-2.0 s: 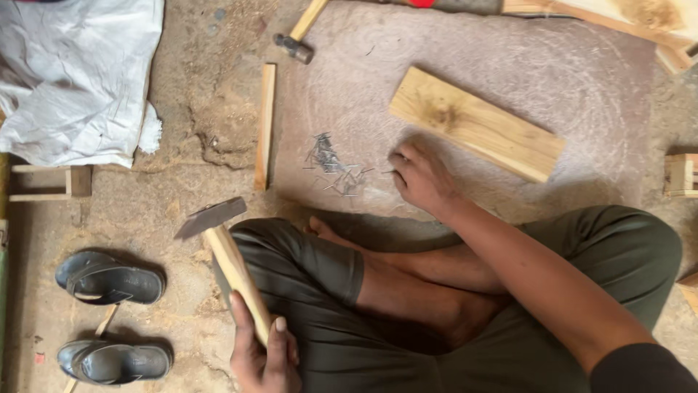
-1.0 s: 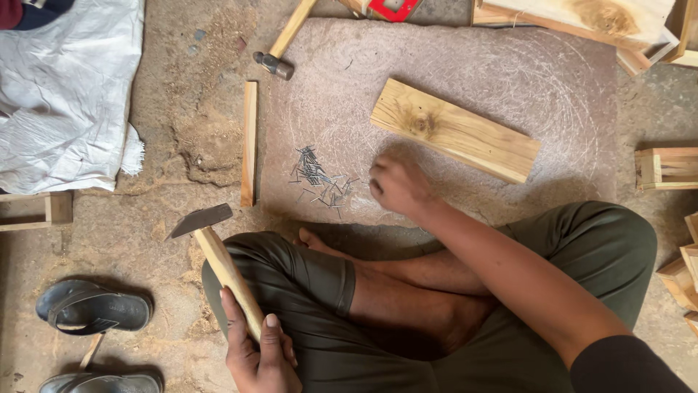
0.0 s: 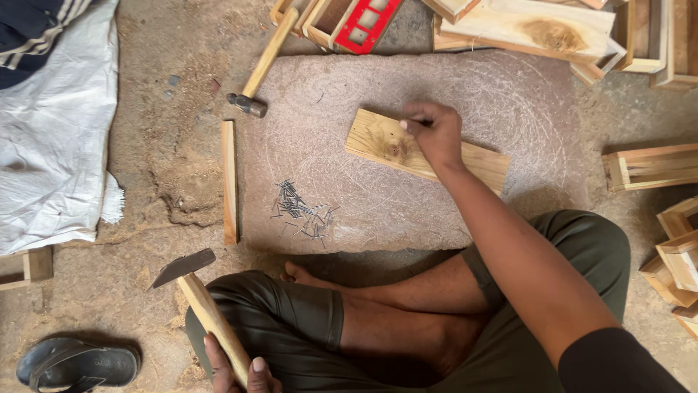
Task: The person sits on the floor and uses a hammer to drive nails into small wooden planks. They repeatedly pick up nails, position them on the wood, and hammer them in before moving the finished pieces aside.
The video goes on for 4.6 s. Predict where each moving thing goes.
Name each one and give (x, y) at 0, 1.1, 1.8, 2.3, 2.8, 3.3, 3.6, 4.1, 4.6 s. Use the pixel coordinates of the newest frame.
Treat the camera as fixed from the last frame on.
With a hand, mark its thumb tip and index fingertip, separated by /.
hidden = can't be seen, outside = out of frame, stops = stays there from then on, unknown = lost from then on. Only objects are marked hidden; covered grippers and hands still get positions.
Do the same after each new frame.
wooden-handled hammer with wedge head: (203, 307) (207, 307) (241, 277) (372, 152) (381, 131) (375, 119) (383, 121) (363, 157) (382, 140)
small steel nail: (406, 120) (401, 114) (392, 116) (392, 119) (391, 119) (389, 117) (387, 123) (383, 133) (383, 133)
left hand: (253, 356)/(204, 345) (255, 358)/(206, 345) (288, 333)/(250, 315) (365, 211)/(363, 165) (366, 188)/(372, 141) (363, 191)/(363, 145) (365, 193)/(370, 147) (362, 225)/(356, 180) (383, 200)/(377, 164)
right hand: (404, 120)/(404, 108) (398, 114)/(397, 108) (393, 117)/(391, 114) (394, 121)/(406, 99) (391, 120)/(406, 98) (391, 119)/(408, 98) (389, 119)/(408, 99) (393, 176)/(423, 112) (396, 170)/(428, 121)

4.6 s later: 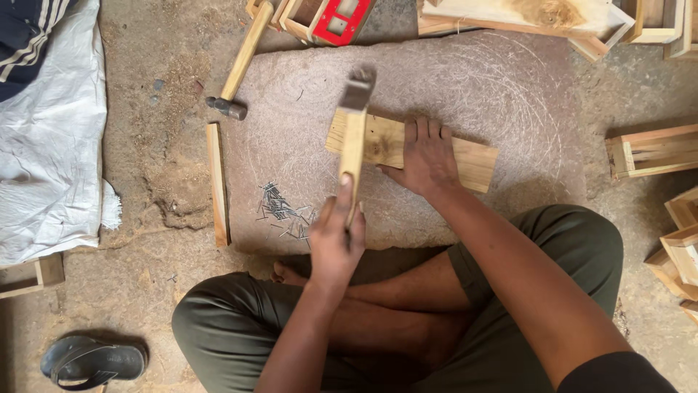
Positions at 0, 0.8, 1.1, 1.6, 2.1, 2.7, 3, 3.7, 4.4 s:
wooden-handled hammer with wedge head: (352, 147) (353, 168) (348, 155) (353, 141) (311, 187) (178, 341) (177, 341) (180, 332) (192, 323)
yellowish wooden box with dark knot: (411, 151) (412, 149) (413, 148) (411, 148) (411, 153) (396, 191) (385, 179) (389, 172) (366, 148)
small steel nail: hidden hidden hidden hidden hidden hidden hidden (317, 214) (425, 132)
left hand: (358, 206)/(346, 173) (362, 211)/(353, 181) (358, 205)/(346, 178) (350, 203)/(345, 164) (324, 257)/(302, 216) (230, 388)/(187, 379) outside/(182, 376) (227, 387)/(183, 367) (238, 364)/(191, 355)
right hand: (381, 170)/(412, 117) (381, 170)/(413, 120) (381, 170)/(413, 119) (383, 170)/(413, 120) (384, 172)/(410, 124) (375, 214)/(384, 168) (353, 197)/(350, 170) (322, 208)/(325, 205) (425, 134)/(426, 125)

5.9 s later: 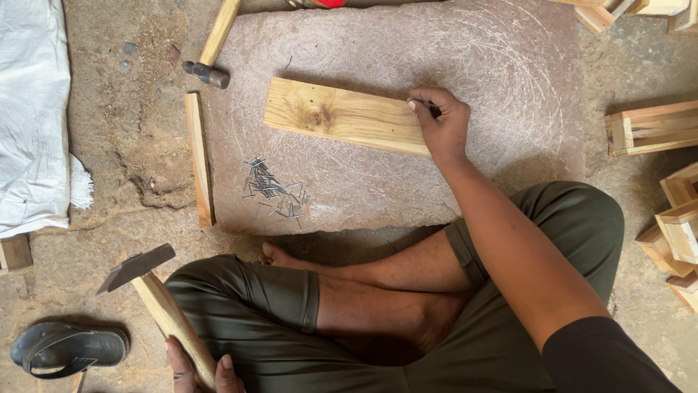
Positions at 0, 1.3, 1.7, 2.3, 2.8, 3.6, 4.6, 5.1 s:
wooden-handled hammer with wedge head: (164, 309) (366, 171) (394, 112) (383, 140) (418, 96) (394, 116) (271, 218) (201, 316)
left hand: (219, 358)/(169, 349) (364, 240)/(352, 195) (377, 188)/(384, 135) (373, 220)/(370, 172) (391, 199)/(396, 155) (379, 195)/(383, 149) (298, 297)/(268, 266) (245, 364)/(207, 352)
right hand: (411, 100)/(412, 93) (404, 105)/(418, 84) (404, 102)/(425, 81) (393, 140)/(437, 73) (394, 158)/(424, 98) (390, 157)/(423, 96) (402, 148)/(417, 104) (378, 166)/(392, 116)

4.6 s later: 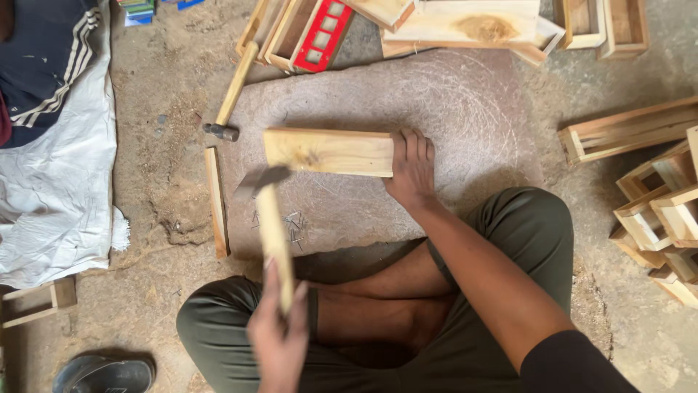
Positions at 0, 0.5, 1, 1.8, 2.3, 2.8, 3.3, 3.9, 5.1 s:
wooden-handled hammer with wedge head: (273, 227) (212, 334) (203, 340) (204, 339) (201, 326) (202, 324) (203, 322) (213, 317) (342, 243)
small steel nail: hidden hidden hidden (318, 189) (391, 164) (381, 164) stops
left hand: (296, 298)/(269, 267) (251, 381)/(217, 369) (240, 392)/(202, 370) (247, 387)/(206, 374) (243, 374)/(200, 361) (243, 372)/(199, 356) (244, 373)/(201, 353) (252, 373)/(211, 353) (354, 301)/(334, 260)
right hand: (388, 172)/(395, 133) (366, 186)/(374, 144) (284, 222)/(282, 219) (321, 193)/(315, 182) (392, 166)/(394, 159) (382, 166)/(383, 161) stops

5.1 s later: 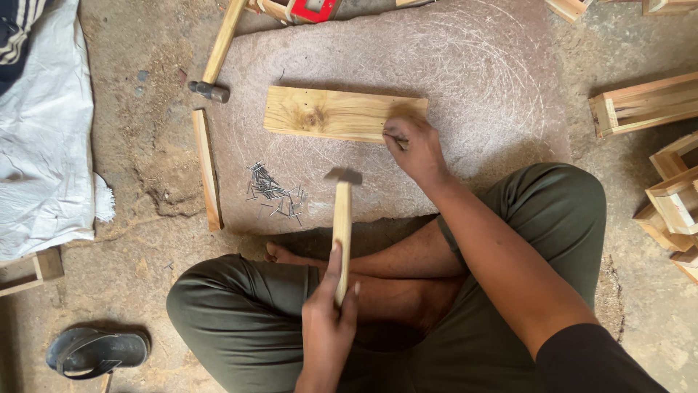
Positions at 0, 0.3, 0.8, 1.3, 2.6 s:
wooden-handled hammer with wedge head: (341, 221) (363, 151) (374, 157) (352, 166) (372, 152)
yellowish wooden box with dark knot: (345, 116) (345, 116) (345, 116) (348, 106) (346, 95)
left hand: (355, 283)/(334, 240) (358, 232)/(349, 191) (360, 223)/(362, 180) (358, 223)/(346, 180) (369, 210)/(368, 168)
right hand: (385, 130)/(388, 126) (383, 131)/(397, 117) (382, 130)/(398, 115) (385, 143)/(408, 84) (385, 138)/(412, 85)

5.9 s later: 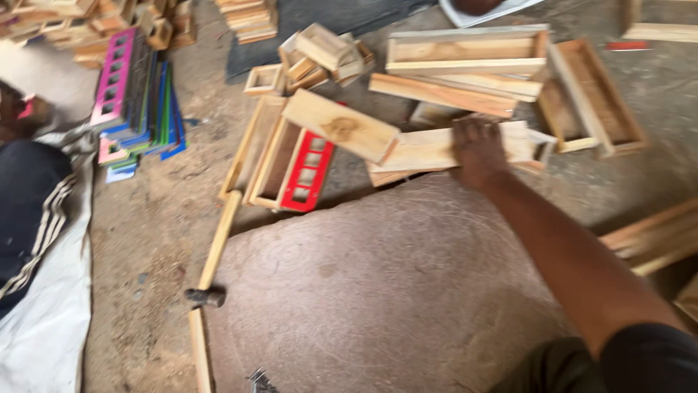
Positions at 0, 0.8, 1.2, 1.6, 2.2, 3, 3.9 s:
pale wooden box with large oval knot: (450, 147) (375, 310) stops
small steel nail: hidden hidden hidden hidden outside (339, 290) (333, 295)
right hand: (446, 177)/(455, 122) (345, 362)/(329, 321) outside outside outside (341, 292)/(336, 285) (334, 295)/(331, 288)

